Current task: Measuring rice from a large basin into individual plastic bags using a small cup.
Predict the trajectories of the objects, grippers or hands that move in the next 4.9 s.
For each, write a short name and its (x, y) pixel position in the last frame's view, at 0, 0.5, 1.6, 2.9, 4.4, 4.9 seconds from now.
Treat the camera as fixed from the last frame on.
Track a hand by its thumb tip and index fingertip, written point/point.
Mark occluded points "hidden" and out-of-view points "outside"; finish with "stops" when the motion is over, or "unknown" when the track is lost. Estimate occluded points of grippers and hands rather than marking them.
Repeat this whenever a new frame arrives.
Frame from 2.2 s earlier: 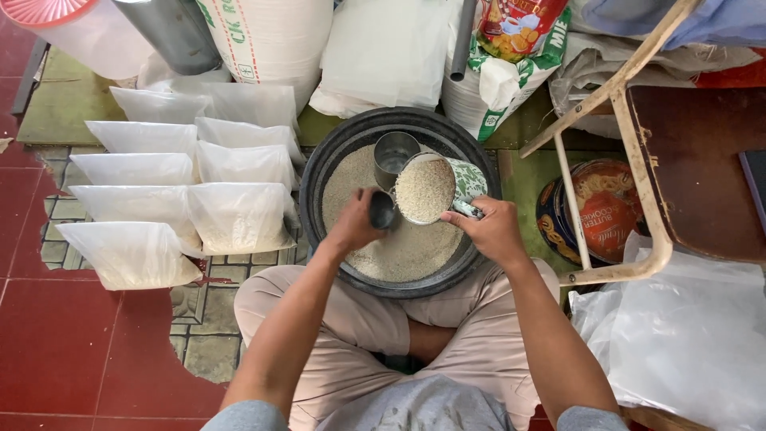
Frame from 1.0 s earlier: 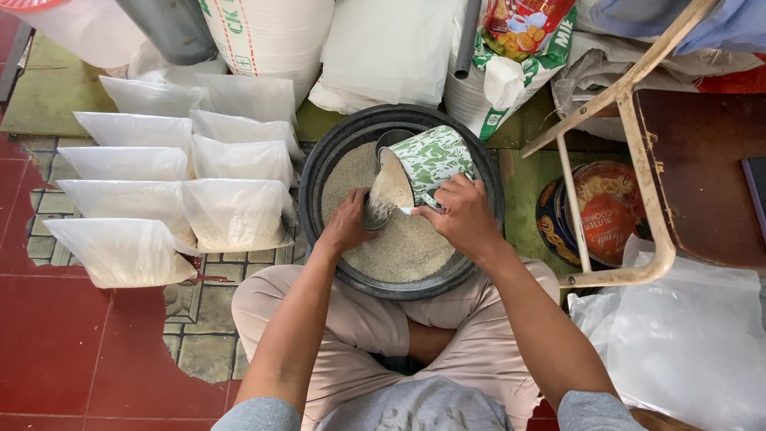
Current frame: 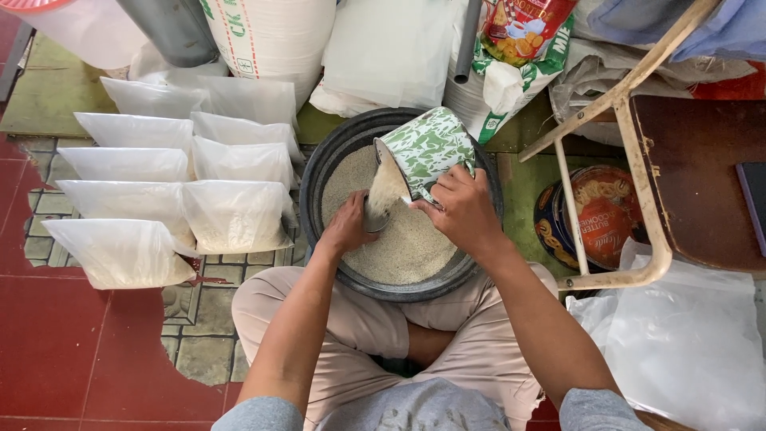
green and white enamel mug: (425, 152) (424, 148) (420, 142) (423, 141) (423, 226) (419, 177)
right hand: (410, 203)/(439, 206) (411, 202)/(440, 207) (410, 198)/(433, 201) (414, 195)/(437, 202) (419, 250)/(449, 260) (412, 226)/(432, 222)

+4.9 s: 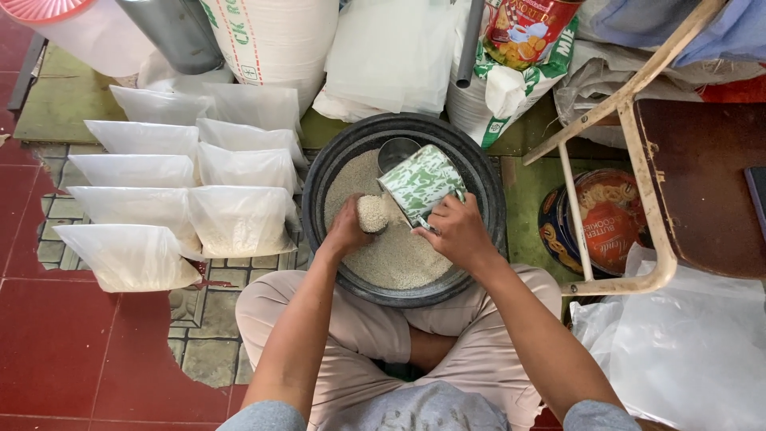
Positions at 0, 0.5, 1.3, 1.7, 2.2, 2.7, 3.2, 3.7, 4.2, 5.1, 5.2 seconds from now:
green and white enamel mug: (421, 183) (404, 159) (413, 146) (472, 150) (495, 164) (464, 177) (541, 162) (529, 182) (535, 182) stops
left hand: (376, 241)/(364, 196) (382, 239)/(364, 196) (365, 235)/(353, 199) (350, 230)/(348, 198) (374, 244)/(356, 191) (374, 241)/(358, 191) (376, 238)/(359, 189) (375, 238)/(359, 190) (371, 239)/(358, 191) (353, 228)/(358, 189) (353, 228)/(359, 189)
right hand: (415, 232)/(435, 228) (403, 210)/(422, 209) (407, 201)/(427, 202) (488, 175)/(487, 192) (498, 190)/(506, 217) (475, 198)/(480, 216) (559, 178)/(547, 188) (536, 196)/(519, 205) (500, 203)/(520, 190) (362, 239)/(388, 195) (362, 238)/(388, 196)

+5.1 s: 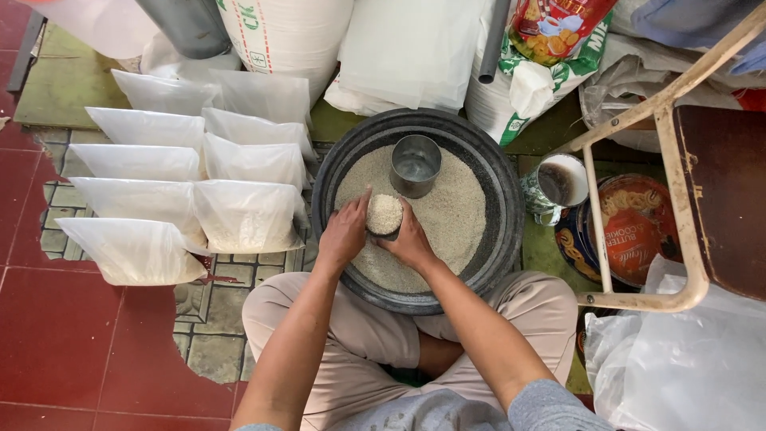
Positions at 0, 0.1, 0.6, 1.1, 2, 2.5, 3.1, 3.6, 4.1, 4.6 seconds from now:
gray plastic pipe: (496, 32) (496, 32) (496, 32) (496, 32) (476, 114) (419, 208) (420, 212) (413, 216) (413, 214) (420, 215)
left hand: (361, 228)/(367, 188) (361, 228)/(368, 189) (358, 230)/(368, 190) (360, 223)/(372, 190) (380, 244)/(366, 187) (384, 247)/(370, 180) (371, 243)/(383, 180) (363, 240)/(392, 183) (368, 237)/(394, 183) (381, 252)/(399, 180)
right hand: (370, 241)/(398, 195) (371, 240)/(398, 196) (452, 176)/(453, 160) (493, 76)/(483, 93) (503, 172)/(502, 164) (448, 242)/(448, 228) (446, 248)/(448, 230) (445, 251)/(446, 232) (448, 246)/(450, 227) (448, 244)/(451, 226)

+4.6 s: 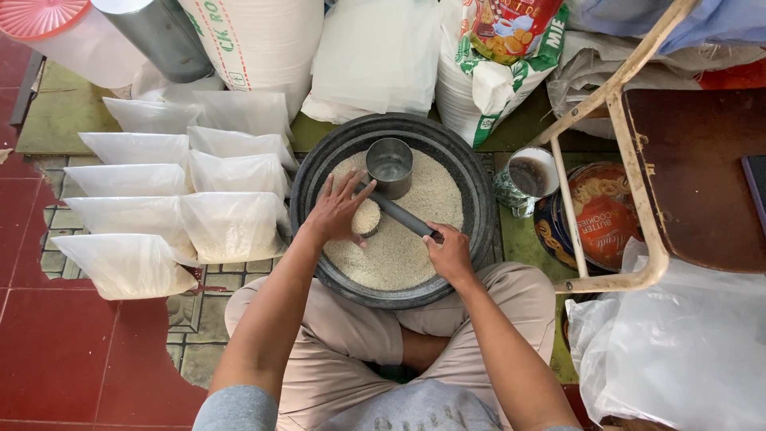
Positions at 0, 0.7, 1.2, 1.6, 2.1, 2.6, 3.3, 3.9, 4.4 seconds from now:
left hand: (363, 250)/(376, 180) (353, 241)/(371, 177) (354, 242)/(375, 182) (356, 244)/(373, 177) (355, 245)/(369, 174) (358, 246)/(361, 177) (368, 240)/(350, 179) (348, 239)/(367, 178) (348, 236)/(362, 188)
right hand: (425, 239)/(427, 222) (428, 238)/(431, 221) (410, 238)/(415, 226) (417, 234)/(424, 225) (418, 233)/(424, 223) (419, 233)/(425, 224) (420, 236)/(427, 226) (413, 244)/(420, 231) (410, 248)/(415, 233)

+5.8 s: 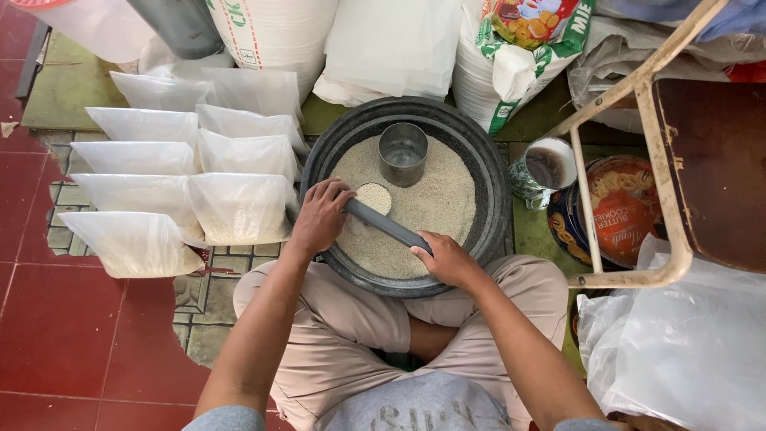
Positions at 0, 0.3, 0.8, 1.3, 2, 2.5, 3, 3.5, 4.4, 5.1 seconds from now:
small metal measuring cup: (373, 201) (373, 201) (373, 201) (370, 204) (377, 204) (426, 185) (430, 143) (430, 155) (431, 155) (447, 145)
gray plastic pipe: (383, 224) (381, 237) (378, 244) stops
right hand: (413, 251)/(416, 238) (409, 269)/(407, 249) (406, 257)/(416, 240) (359, 229)/(387, 173) (362, 226)/(389, 187) (409, 205)/(442, 162) (410, 165)/(448, 125) (411, 178)/(446, 140) (414, 176)/(449, 138) (428, 165)/(469, 127)

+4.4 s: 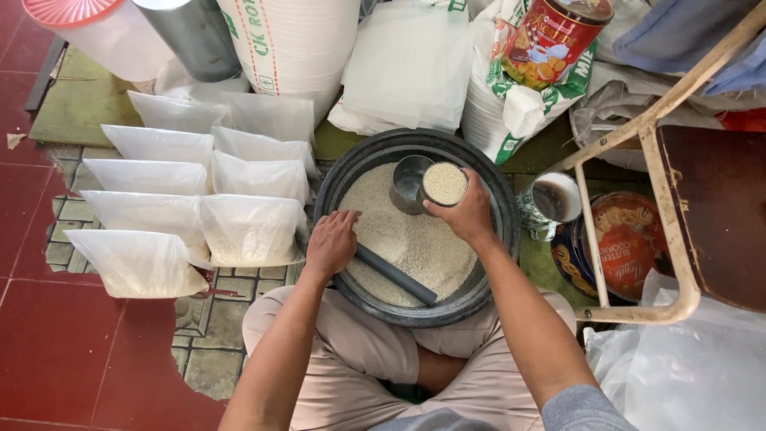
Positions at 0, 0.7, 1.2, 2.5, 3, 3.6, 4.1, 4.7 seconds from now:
small metal measuring cup: (444, 186) (461, 177) (466, 168) (454, 165) (453, 164) (449, 163) (443, 163) (429, 162)
right hand: (426, 204)/(460, 170) (440, 195)/(480, 160) (451, 186)/(482, 147) (455, 181)/(465, 140) (456, 180)/(463, 139) (456, 179)/(456, 138) (454, 173)/(448, 136) (438, 169)/(431, 133)

